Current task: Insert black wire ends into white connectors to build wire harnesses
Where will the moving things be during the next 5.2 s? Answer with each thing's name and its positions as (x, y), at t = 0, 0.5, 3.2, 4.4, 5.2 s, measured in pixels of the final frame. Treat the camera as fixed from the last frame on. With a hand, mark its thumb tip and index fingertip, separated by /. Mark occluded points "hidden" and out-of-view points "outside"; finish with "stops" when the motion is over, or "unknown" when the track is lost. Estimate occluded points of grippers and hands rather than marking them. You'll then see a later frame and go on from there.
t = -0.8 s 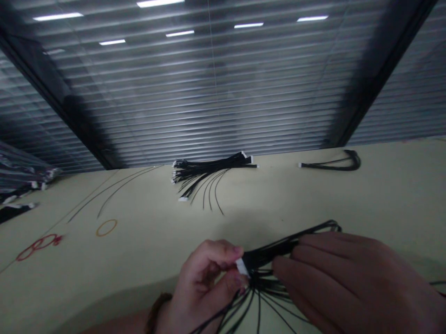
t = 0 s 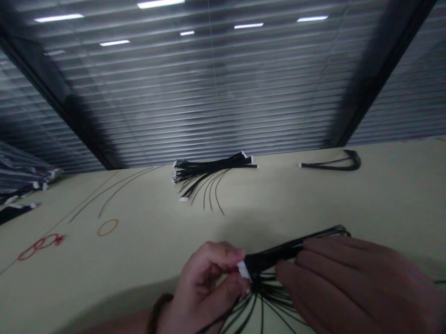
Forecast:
black wire harness with white connectors: (268, 267) (268, 269) (269, 251) (270, 261) (269, 267)
left hand: (242, 278)/(240, 261) (242, 280)/(243, 264) (231, 243)/(228, 231) (241, 256)/(237, 241) (246, 264)/(244, 247)
right hand: (295, 278)/(279, 284) (293, 281)/(276, 288) (387, 211)/(344, 251) (304, 262)/(315, 283) (290, 264)/(294, 284)

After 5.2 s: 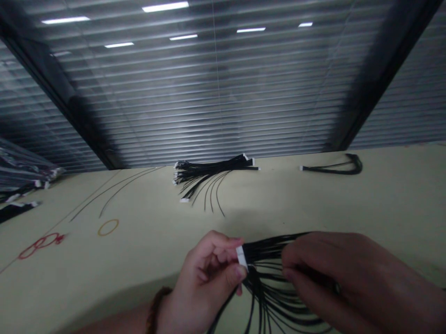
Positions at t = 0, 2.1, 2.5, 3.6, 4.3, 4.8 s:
black wire harness with white connectors: (270, 271) (370, 107) (365, 168) stops
left hand: (248, 268)/(246, 250) (269, 253)/(272, 249) (249, 250)/(258, 243) unknown
right hand: (293, 269)/(297, 289) outside (252, 163)/(254, 158) unknown

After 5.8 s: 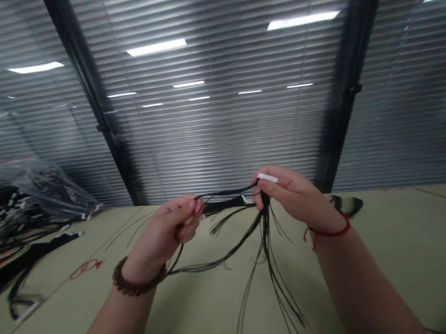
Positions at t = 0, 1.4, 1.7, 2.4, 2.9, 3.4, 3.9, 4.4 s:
black wire harness with white connectors: (258, 213) (235, 277) (217, 245) (215, 281) (227, 288) (217, 284) (213, 281) (219, 277)
left hand: (201, 203)/(199, 220) (235, 229)/(232, 226) (203, 213)/(210, 215) (218, 250)/(209, 258) (228, 251)/(226, 257) (225, 240)/(221, 246) (218, 236)/(218, 237) (214, 233)/(225, 230)
right hand: (256, 182)/(252, 187) (208, 252)/(215, 258) (226, 242)/(226, 249) (222, 261)/(234, 275) (219, 270)/(229, 253) (225, 239)/(229, 241) (224, 232)/(222, 233) (212, 263)/(209, 246)

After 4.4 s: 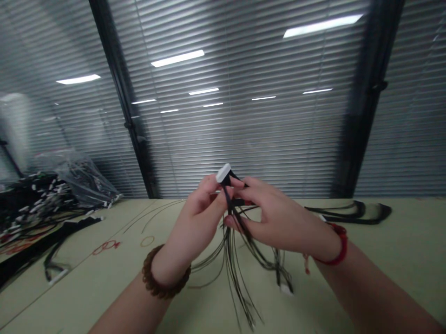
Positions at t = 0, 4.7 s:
left hand: (233, 188)/(242, 187) (225, 189)/(224, 202)
right hand: (229, 218)/(225, 207) (316, 204)/(312, 211)

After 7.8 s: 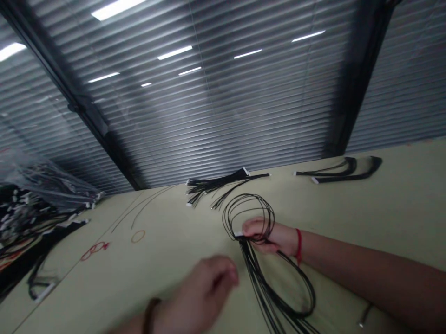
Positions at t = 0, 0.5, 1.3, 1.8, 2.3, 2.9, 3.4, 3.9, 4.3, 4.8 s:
black wire harness with white connectors: (252, 255) (266, 277) (244, 256) (241, 260) (233, 252) (230, 256) (226, 261) (222, 249) (224, 253) (220, 247)
left hand: (236, 266)/(238, 279) outside (233, 245)/(229, 269) (235, 248)/(230, 249) (227, 240)/(231, 247) (230, 244)/(229, 256) (229, 246)/(228, 258) (220, 235)/(229, 226) (223, 246)/(229, 231) (220, 237)/(228, 229)
right hand: (239, 231)/(233, 235) (240, 251)/(234, 255) (234, 249)/(238, 257) (230, 255)/(235, 262) (234, 255)/(226, 246) (227, 243)/(238, 249) (221, 249)/(231, 252) (253, 261)/(260, 277) (240, 256)/(245, 269) unknown

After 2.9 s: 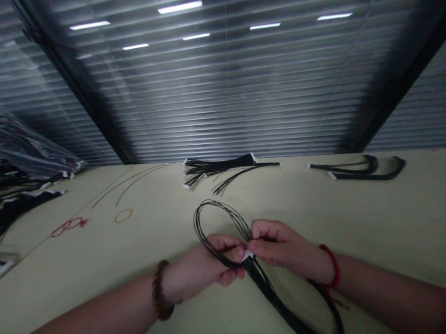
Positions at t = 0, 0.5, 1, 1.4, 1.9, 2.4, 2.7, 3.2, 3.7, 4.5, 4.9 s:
black wire harness with white connectors: (249, 264) (245, 271) (240, 253) (243, 261) (239, 252) (238, 251) (240, 257) (241, 260) (240, 259) (243, 264) (244, 266)
left hand: (252, 248)/(246, 262) (250, 251)/(244, 265) (241, 236)/(249, 221) (247, 253)/(253, 229) (241, 239)/(247, 225) (240, 237)/(248, 223) (238, 245)/(249, 230) (242, 252)/(252, 233) (240, 250)/(251, 233) (249, 252)/(255, 237) (249, 259)/(257, 243)
right hand: (245, 245)/(259, 254) (239, 255)/(248, 256) (289, 278)/(299, 303) (267, 267)/(275, 288) unknown

